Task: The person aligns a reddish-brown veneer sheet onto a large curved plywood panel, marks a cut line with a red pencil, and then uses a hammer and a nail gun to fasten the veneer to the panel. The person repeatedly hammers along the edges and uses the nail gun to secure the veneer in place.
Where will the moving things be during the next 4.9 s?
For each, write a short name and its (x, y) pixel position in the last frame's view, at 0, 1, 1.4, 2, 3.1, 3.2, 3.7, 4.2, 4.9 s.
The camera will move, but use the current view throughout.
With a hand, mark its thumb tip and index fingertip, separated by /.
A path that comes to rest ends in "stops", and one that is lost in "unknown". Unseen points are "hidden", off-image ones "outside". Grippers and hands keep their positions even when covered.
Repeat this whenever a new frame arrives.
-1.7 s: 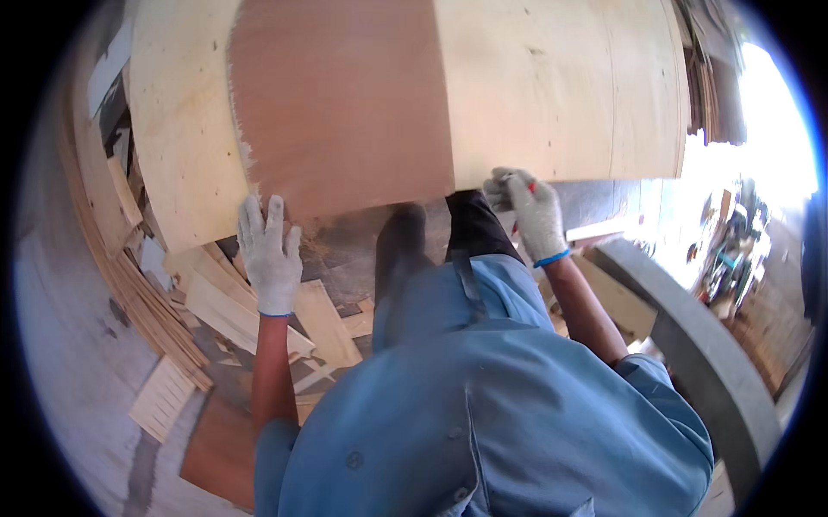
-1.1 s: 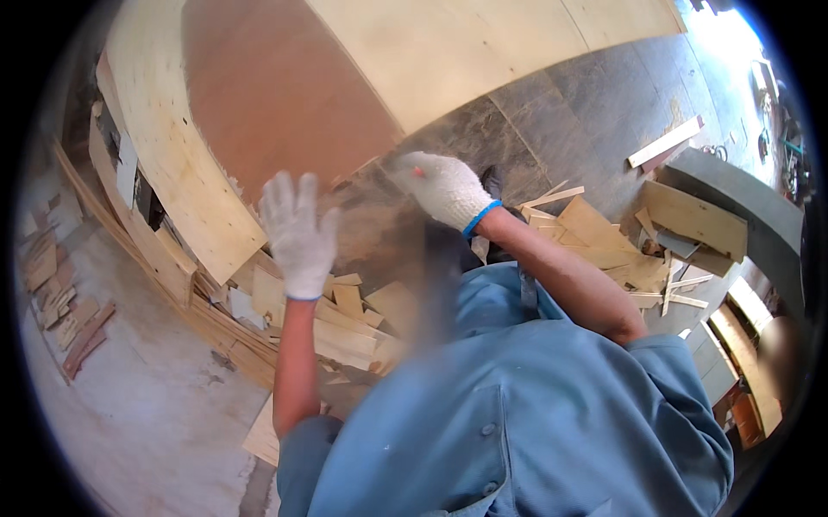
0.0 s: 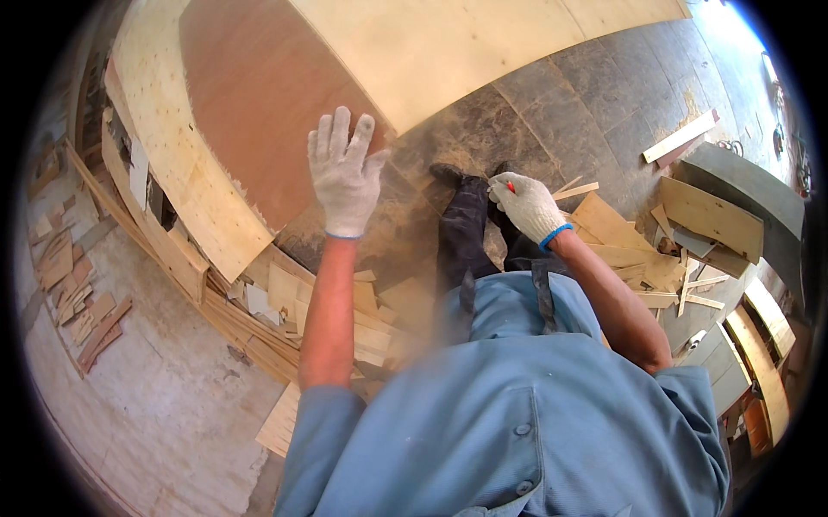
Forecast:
reddish-brown veneer sheet: (268, 93) (266, 102) (273, 101) (275, 116) (259, 94) (258, 93) (272, 92) (292, 86) (277, 92)
red pencil: (508, 186) (431, 131) (443, 134) (406, 169) (420, 172) (415, 172) (422, 157) hidden hidden
left hand: (383, 150)/(370, 115) (376, 154)/(364, 119) (301, 219)/(269, 195) (301, 217)/(266, 195) (213, 157)/(209, 144) (200, 125)/(195, 114) (193, 22)/(193, 12) outside (179, 3)/outside
right hand: (495, 185)/(493, 189) (409, 131)/(400, 122) (415, 132)/(402, 116) (410, 160)/(384, 126) (426, 166)/(401, 127) (423, 162)/(396, 126) (395, 154)/(409, 121) (381, 143)/(392, 126) (376, 131)/(383, 120)

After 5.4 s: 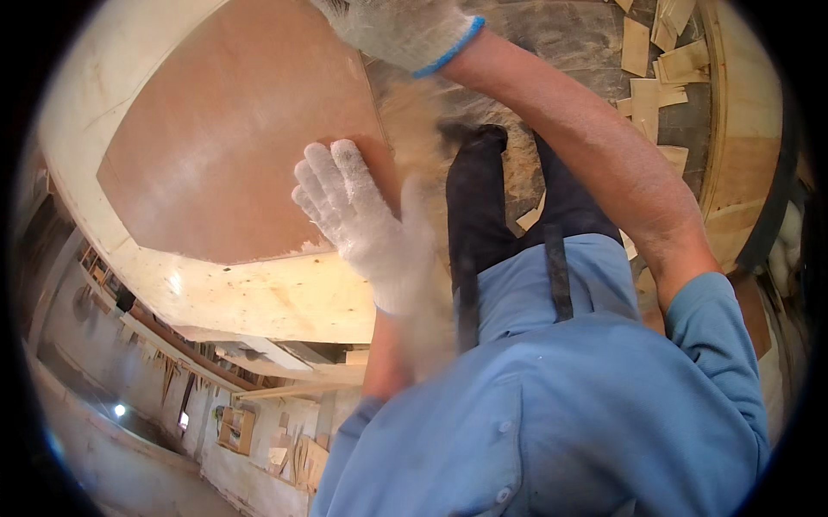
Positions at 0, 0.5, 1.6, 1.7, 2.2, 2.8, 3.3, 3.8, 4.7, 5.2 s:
reddish-brown veneer sheet: (233, 145) (230, 139) (233, 154) (242, 160) (254, 150) (262, 149) (258, 140) (261, 137) (257, 141) (238, 145)
red pencil: hidden outside (410, 70) (418, 41) (397, 5) outside outside outside outside hidden
left hand: (411, 177)/(340, 144) (400, 181)/(339, 144) (408, 198)/(352, 157) (409, 196)/(353, 156) (418, 208)/(337, 203) (416, 214)/(352, 220) stops
right hand: outside outside (394, 61)/(349, 11) (397, 33)/outside outside outside outside outside outside unknown

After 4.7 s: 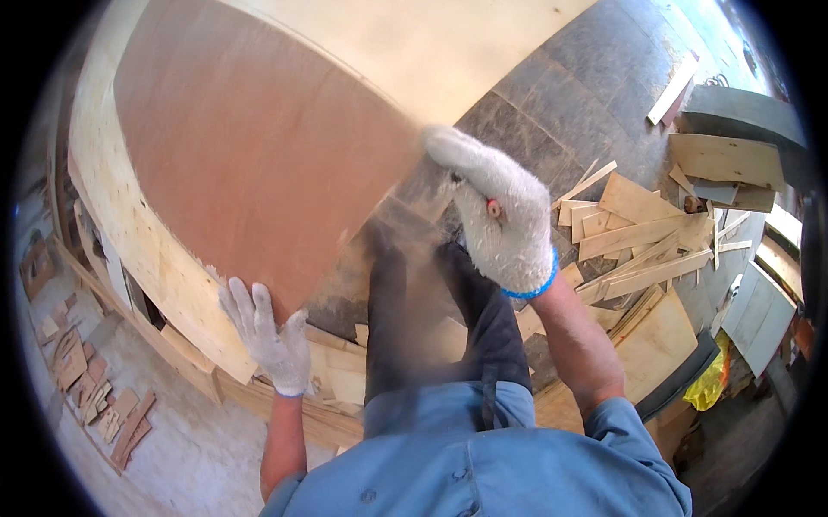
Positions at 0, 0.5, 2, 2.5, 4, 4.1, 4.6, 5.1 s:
reddish-brown veneer sheet: (252, 123) (229, 102) stops
red pencil: (493, 208) (587, 59) (365, 94) (342, 105) outside (337, 18) (552, 193) (132, 176)
left hand: (298, 307)/(260, 284) (296, 303)/(261, 280) (312, 277)/(279, 244) (224, 18)/(204, 13) (227, 28)/(206, 20) (227, 23)/(207, 15) (223, 13)/(205, 9) (218, 33)/(210, 32)
right hand: (461, 177)/(439, 146) (600, 40)/(585, 8) (362, 115)/(334, 83) (359, 147)/(327, 110) outside (305, 20)/(305, 23) (534, 177)/(523, 188) (116, 180)/(140, 177)

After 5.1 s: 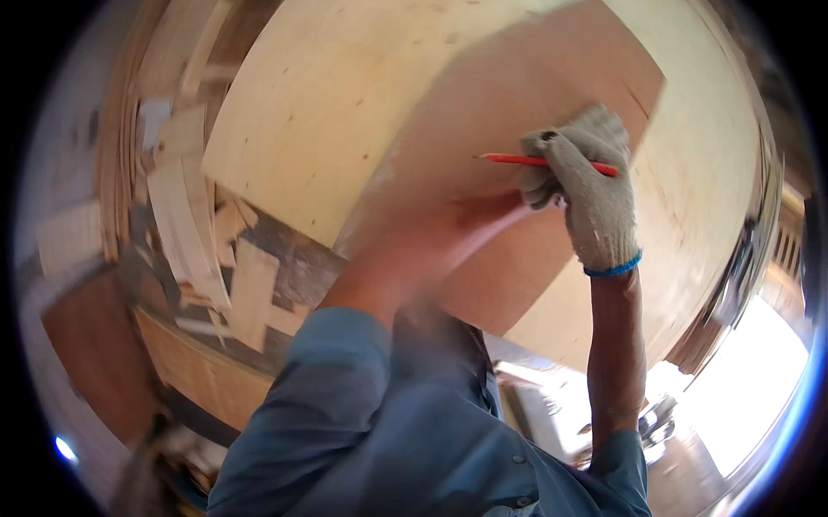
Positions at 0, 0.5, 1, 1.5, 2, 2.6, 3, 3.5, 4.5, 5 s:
red pencil: (546, 163) (353, 197) (474, 32) outside outside (644, 21) (689, 87) (692, 95) (652, 35) (693, 61)
left hand: (596, 170)/(599, 153) (595, 150)/(595, 131) (621, 155)/(625, 135) (615, 163)/(622, 149) stops
right hand: (552, 138)/(533, 149) (325, 198)/(346, 214) (446, 16)/(463, 40) outside outside (647, 3)/(638, 15) (693, 68)/(685, 80) (697, 81)/(688, 90) (647, 20)/(640, 30) (680, 31)/(673, 25)

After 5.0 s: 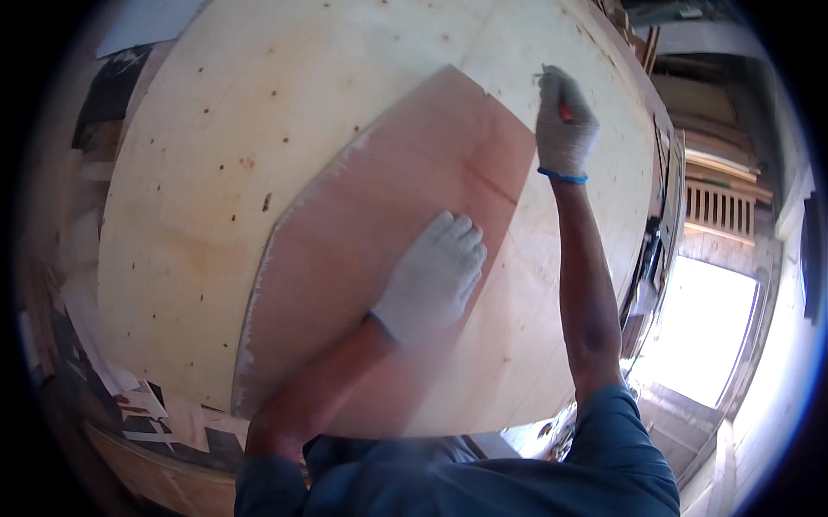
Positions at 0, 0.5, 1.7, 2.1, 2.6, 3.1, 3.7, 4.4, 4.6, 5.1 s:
reddish-brown veneer sheet: (391, 246) (391, 246) (357, 284) (426, 368) (582, 361) (614, 333) (665, 254) (673, 264) stops
red pencil: (564, 111) (451, 390) (348, 377) hidden hidden hidden hidden (643, 244) (646, 258) (646, 258)
left hand: (466, 266)/(470, 247) (470, 261)/(482, 245) (321, 409)/(326, 394) (351, 434)/(352, 438) (540, 399)/(533, 390) (576, 353)/(571, 344) (557, 357)/(564, 345) (560, 356)/(568, 344) (557, 356)/(560, 344) (577, 362)/(579, 351)
right hand: (548, 78)/(540, 69) (460, 377)/(440, 372) (335, 383)/(331, 380) (458, 422)/(452, 424) (560, 419)/(546, 426) (606, 385)/(594, 382) (659, 287)/(649, 290) (660, 242)/(661, 241) (634, 297)/(632, 294) (564, 372)/(555, 370)

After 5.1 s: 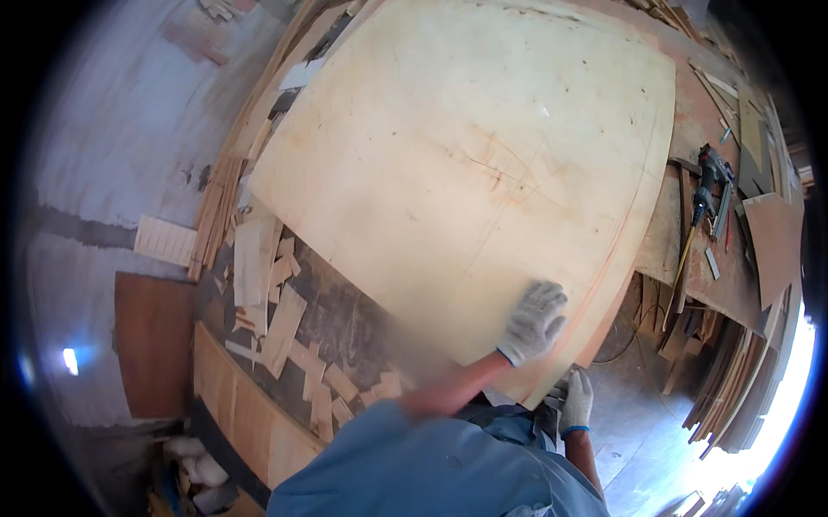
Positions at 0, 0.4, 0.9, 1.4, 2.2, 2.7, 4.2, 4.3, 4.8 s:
large pale plywood panel: (479, 155) (470, 155) (479, 151) (499, 128) (473, 131) (472, 135) (453, 136) (456, 136) (462, 133)
left hand: (562, 319)/(562, 298) (403, 283)/(406, 279) (346, 257)/(362, 253) (364, 228)/(376, 226) (394, 252)/(406, 251) (393, 248)/(407, 247) (409, 260)/(421, 258) (408, 263)/(420, 261) (401, 251)/(417, 258)
right hand: (577, 371)/(569, 368) (585, 373)/(573, 375) (584, 370)/(569, 373) (597, 308)/(590, 317) (620, 315)/(619, 315) (626, 317)/(621, 323) (630, 314)/(624, 319) (632, 314)/(626, 318) (631, 319)/(625, 325)

